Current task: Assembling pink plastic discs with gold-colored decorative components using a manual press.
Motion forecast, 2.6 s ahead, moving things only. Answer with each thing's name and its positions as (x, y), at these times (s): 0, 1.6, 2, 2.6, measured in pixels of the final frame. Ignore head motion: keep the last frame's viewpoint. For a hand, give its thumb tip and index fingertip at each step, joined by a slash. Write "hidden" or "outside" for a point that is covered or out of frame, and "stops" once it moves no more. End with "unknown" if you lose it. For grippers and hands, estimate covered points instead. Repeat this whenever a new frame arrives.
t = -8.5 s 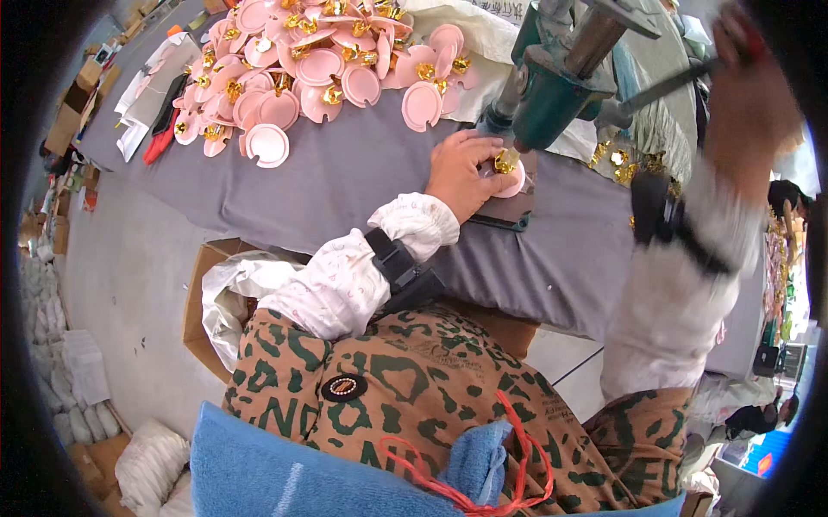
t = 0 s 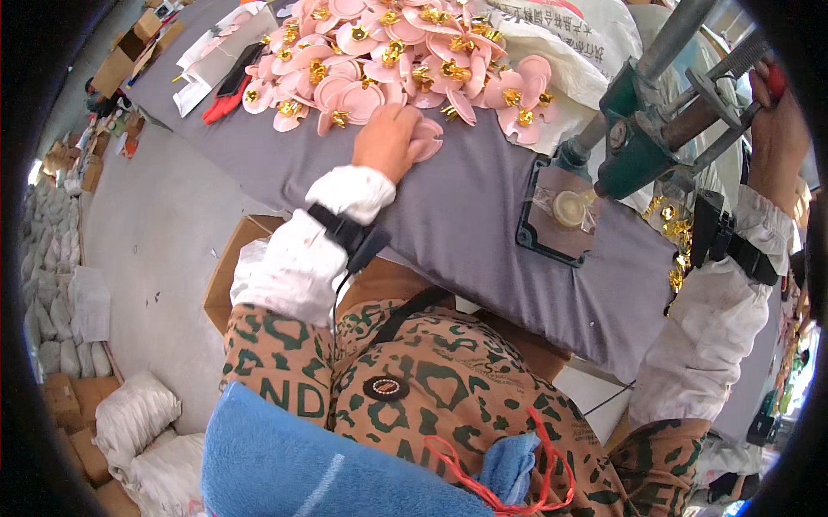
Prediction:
press lever with red knob: hidden (745, 173) (729, 144) (719, 139)
pink disc with gold ornament: (423, 137) (586, 209) (495, 180) (495, 180)
pink disc with gold ornament: (523, 123) (523, 123) (523, 123) (579, 215)
left hand: (423, 142)/(416, 116) (579, 215)/(586, 158) (535, 171)/(535, 127) (580, 215)/(582, 169)

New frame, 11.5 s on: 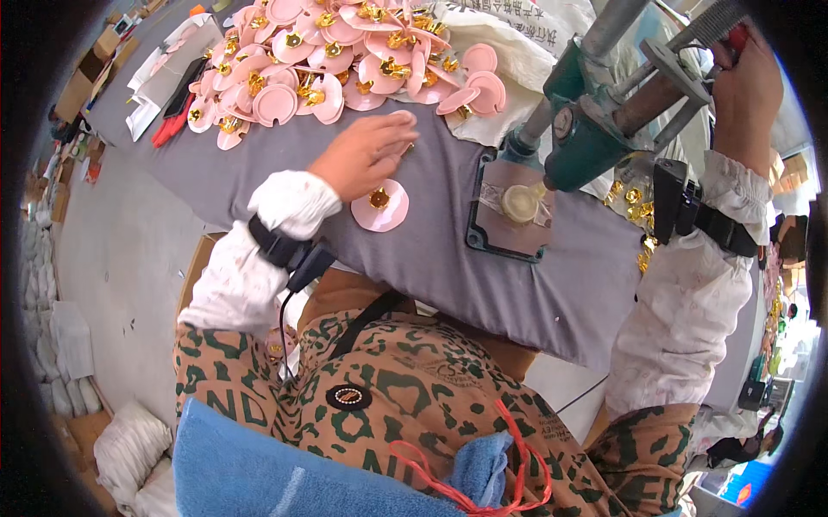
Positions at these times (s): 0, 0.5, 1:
press lever with red knob: (686, 114) (681, 117) (703, 145)
pink disc with gold ornament: (401, 131) (509, 202) (528, 203)
left hand: (399, 158)/(411, 137) (504, 190)/(511, 176) (521, 211)/(523, 184)

